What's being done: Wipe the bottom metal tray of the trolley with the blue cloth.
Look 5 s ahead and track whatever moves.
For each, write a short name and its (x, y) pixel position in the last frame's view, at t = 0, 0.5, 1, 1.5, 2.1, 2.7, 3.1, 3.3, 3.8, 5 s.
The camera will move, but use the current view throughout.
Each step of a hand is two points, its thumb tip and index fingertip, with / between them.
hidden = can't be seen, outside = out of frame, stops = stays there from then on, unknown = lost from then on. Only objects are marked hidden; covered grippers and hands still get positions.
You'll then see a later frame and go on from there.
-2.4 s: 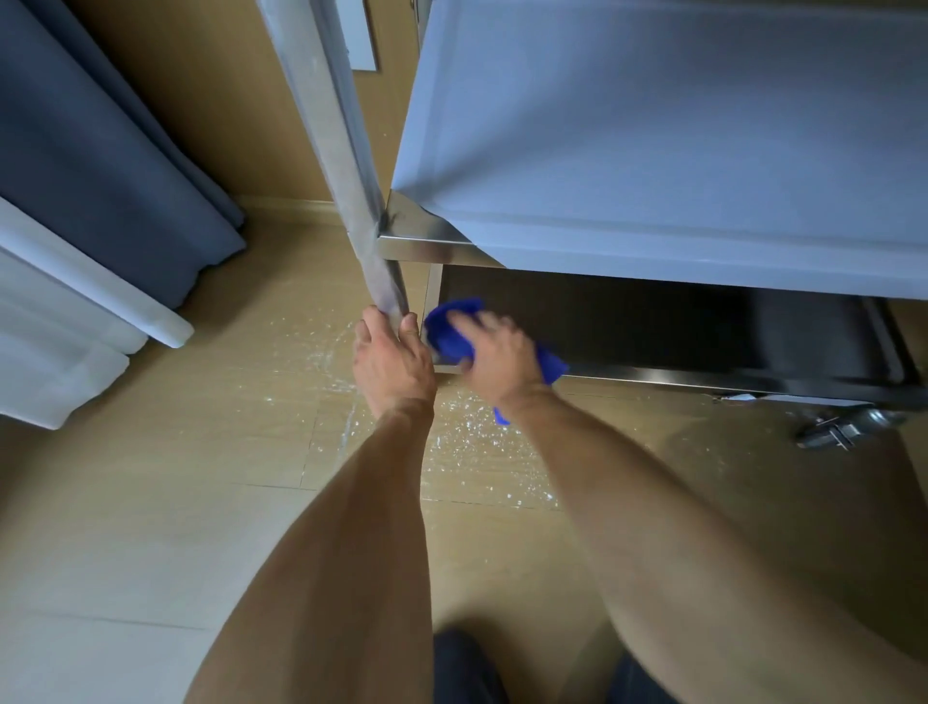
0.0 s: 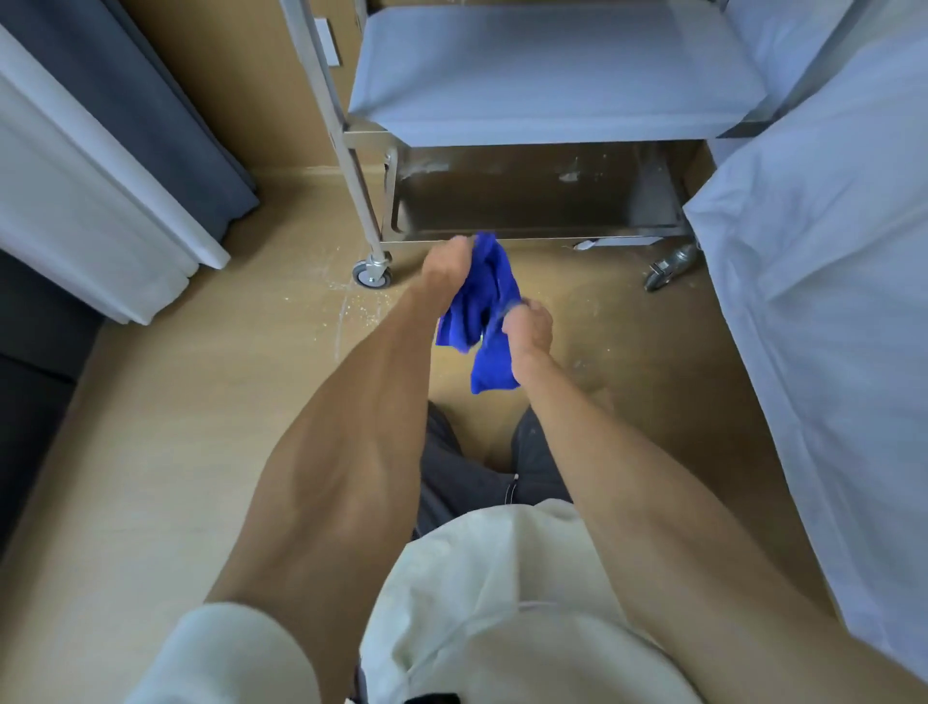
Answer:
blue cloth: (481, 308) (505, 342) (493, 323) (497, 313) (464, 267) (492, 326) (489, 300) (494, 300) (531, 264) (416, 209)
left hand: (470, 248)/(480, 262) (481, 242)/(503, 273) (485, 271)/(496, 285) (446, 249)/(461, 258) (446, 214)/(466, 219) (510, 288)/(505, 284) (465, 285)/(477, 283) (457, 256)/(462, 265) (497, 237)/(507, 239) (371, 211)/(354, 214)
right hand: (506, 322)/(501, 310) (533, 325)/(520, 316) (513, 271)/(523, 294) (589, 300)/(571, 308) (478, 294)/(469, 281) (509, 273)/(499, 289) (515, 266)/(498, 271) (531, 263)/(496, 282) (538, 241)/(544, 244) (399, 223)/(408, 200)

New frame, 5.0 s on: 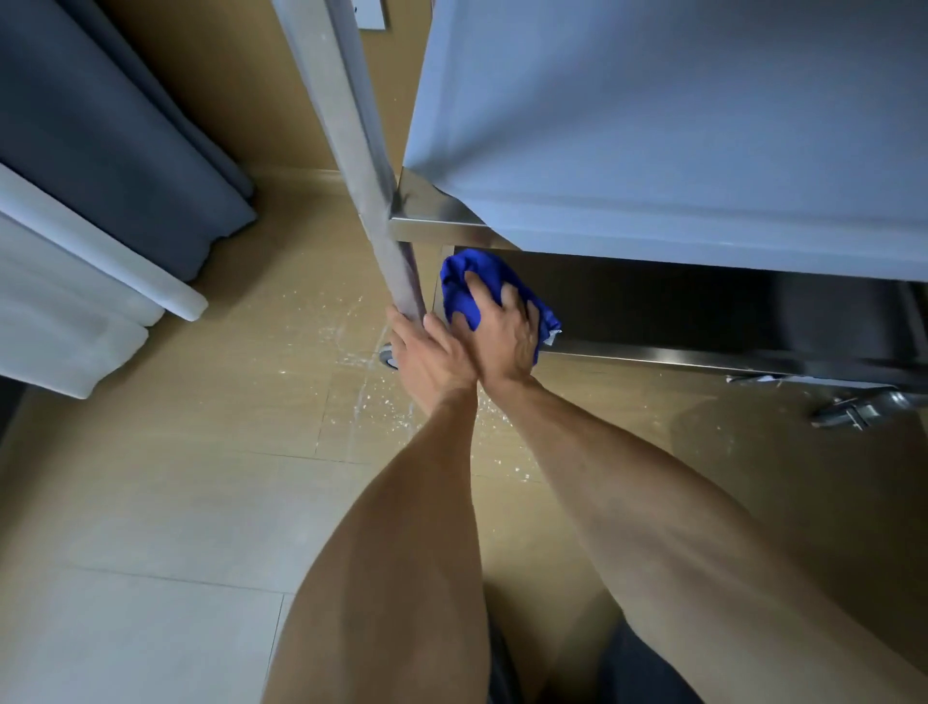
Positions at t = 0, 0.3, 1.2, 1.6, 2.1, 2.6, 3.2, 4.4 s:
blue cloth: (490, 295) (633, 311) (636, 316) (459, 308) (709, 324) outside (921, 336) (791, 465)
left hand: (420, 314)/(389, 306) (415, 313)/(408, 319) (408, 319)/(411, 334) (399, 313)/(401, 324) (497, 355)/(477, 359) (632, 372)/(607, 361) (678, 358)/(672, 355) (729, 404)/(707, 441)
right hand: (459, 317)/(478, 277) (604, 295)/(646, 277) (605, 316)/(639, 289) (424, 336)/(437, 297) (674, 335)/(712, 307) (910, 381)/outside (872, 345)/(927, 333) (859, 388)/(752, 408)

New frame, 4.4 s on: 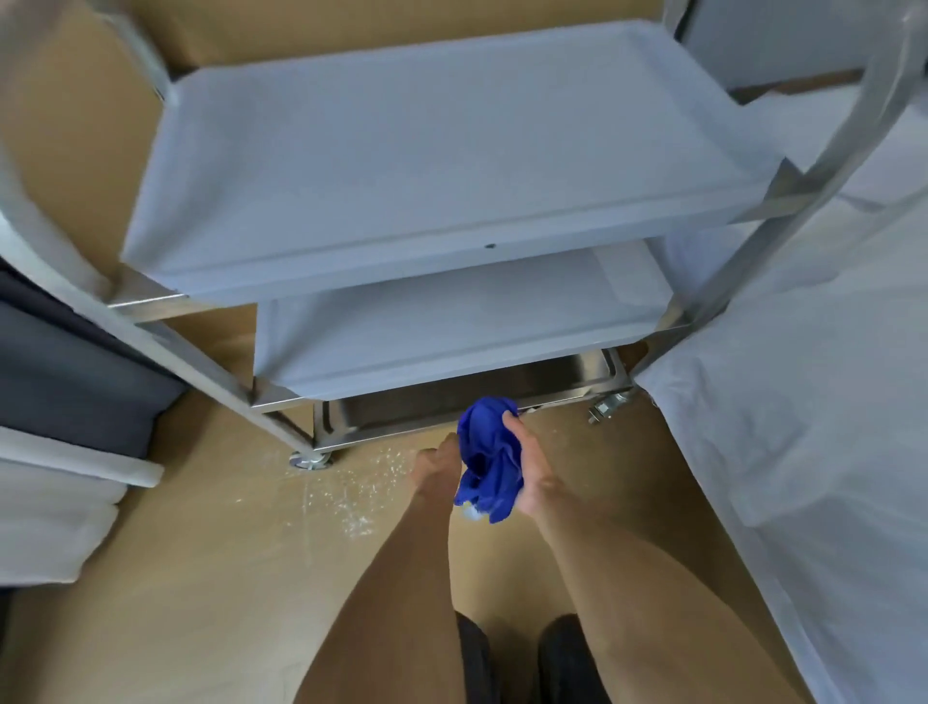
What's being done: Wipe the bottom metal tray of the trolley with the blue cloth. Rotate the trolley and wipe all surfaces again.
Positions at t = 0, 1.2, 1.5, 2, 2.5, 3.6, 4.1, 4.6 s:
blue cloth: (489, 456) (444, 216) (443, 216) (409, 170) (438, 196) (463, 325) (502, 337) (502, 337)
three-tier metal trolley: (457, 276) (457, 276) (457, 276) (457, 276) (457, 276) (457, 276) (457, 276) (501, 273)
left hand: (454, 439)/(456, 457) outside outside outside outside outside outside outside
right hand: (497, 416)/(474, 435) outside outside outside outside outside (278, 56)/(259, 2) outside

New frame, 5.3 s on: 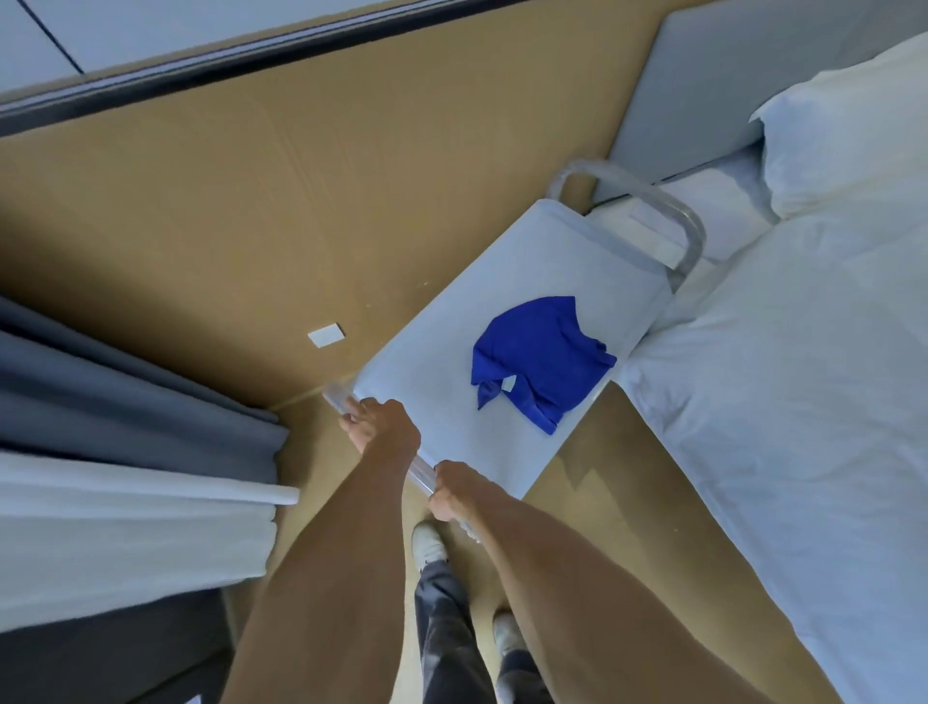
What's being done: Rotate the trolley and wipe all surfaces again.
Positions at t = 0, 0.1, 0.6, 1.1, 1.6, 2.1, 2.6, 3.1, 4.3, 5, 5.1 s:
blue cloth: (541, 360) (541, 360) (541, 360) (541, 360) (541, 360) (541, 360) (541, 360) (541, 360) (481, 288) (506, 329) (510, 334)
three-tier metal trolley: (515, 356) (517, 367) (499, 385) (488, 411) (506, 432) (498, 441) (482, 379) (477, 354) (488, 316) stops
left hand: (395, 432)/(388, 426) (406, 459)/(396, 452) (430, 550)/(420, 546) (461, 616)/(454, 613) (618, 642)/(635, 625) (492, 544)/(479, 516) (487, 445)/(444, 428) (504, 400)/(457, 392) (497, 278)/(488, 263) (511, 287)/(512, 282) (514, 297)/(515, 292)
right hand: (447, 499)/(442, 484) (465, 526)/(457, 510) (510, 599)/(502, 573) (586, 625)/(597, 606) (658, 543)/(655, 527) (556, 586)/(563, 517) (569, 463)/(556, 421) (577, 403)/(569, 368) (551, 277)/(534, 252) (550, 271)/(552, 270) (553, 299)/(555, 291)

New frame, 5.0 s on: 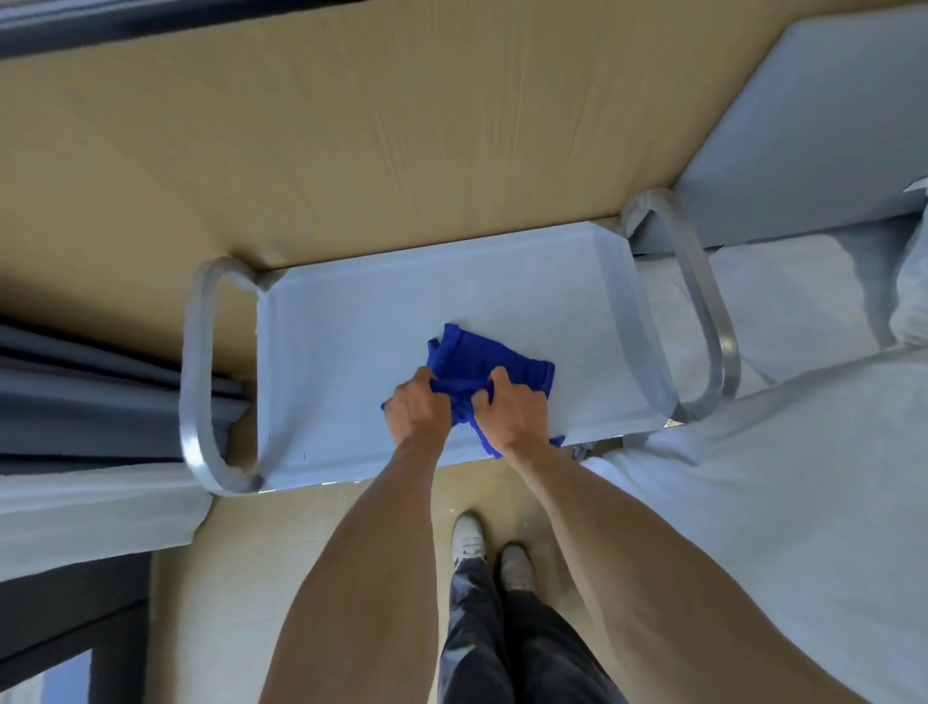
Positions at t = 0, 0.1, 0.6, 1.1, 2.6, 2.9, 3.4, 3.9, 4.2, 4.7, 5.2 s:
blue cloth: (478, 382) (481, 396) (470, 481) outside (465, 525) (473, 507) (554, 430) (566, 412) (519, 411) (544, 414) (581, 404)
left hand: (421, 404)/(431, 391) (414, 425)/(425, 411) (403, 562)/(404, 570) outside (462, 552)/(471, 558) (465, 515)/(472, 513) (481, 463)/(477, 456) (467, 432)/(454, 422) (463, 428)/(460, 430) (470, 444)/(461, 433) (514, 421)/(491, 416)
right hand: (486, 391)/(493, 388) (470, 438)/(483, 422) (508, 567)/(504, 551) outside (479, 536)/(452, 543) (472, 553)/(471, 531) (537, 452)/(555, 435) (542, 417)/(555, 402) (492, 424)/(498, 411) (531, 432)/(545, 417) (572, 411)/(583, 399)

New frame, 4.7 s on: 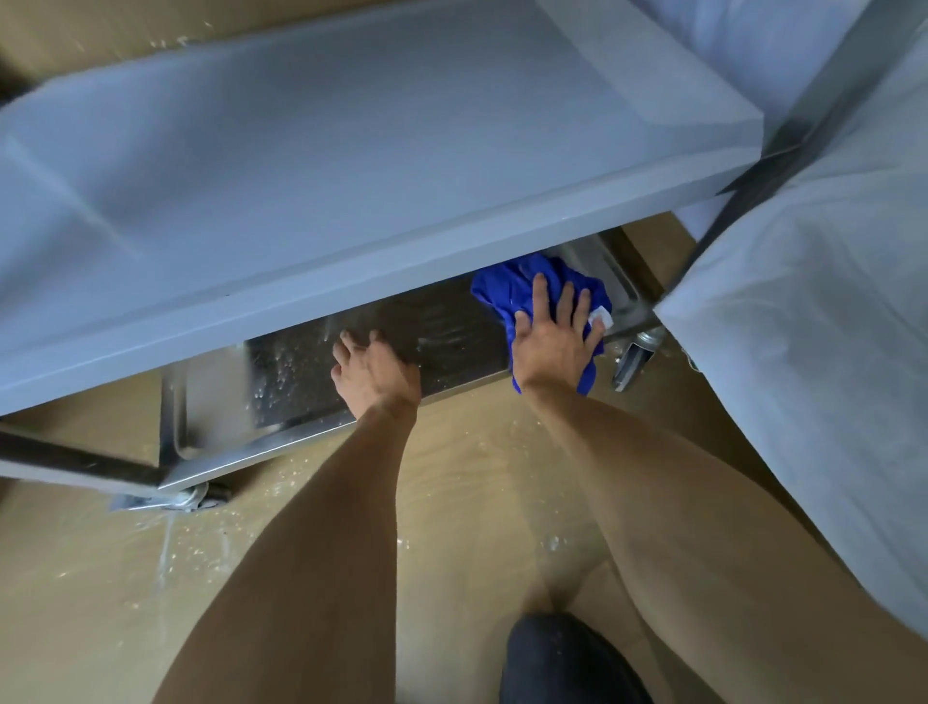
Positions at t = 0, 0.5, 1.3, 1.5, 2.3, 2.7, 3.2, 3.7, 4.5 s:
blue cloth: (544, 309) (612, 277) (605, 280) (567, 280) (607, 288) (483, 316) (330, 368) (269, 360) (282, 365)
left hand: (399, 360)/(378, 345) (487, 312)/(442, 316) (472, 346)/(454, 324) (463, 325)/(447, 307) (362, 347)/(340, 307) (253, 419)/(235, 412) (94, 457)/(81, 491) (72, 435)/(69, 460) (77, 439)/(73, 461)
right hand: (525, 311)/(546, 278) (599, 256)/(614, 238) (606, 249)/(622, 231) (536, 260)/(543, 258) (589, 279)/(613, 247) (446, 307)/(465, 273) (342, 363)/(348, 325) (260, 346)/(274, 334) (255, 333)/(286, 308)

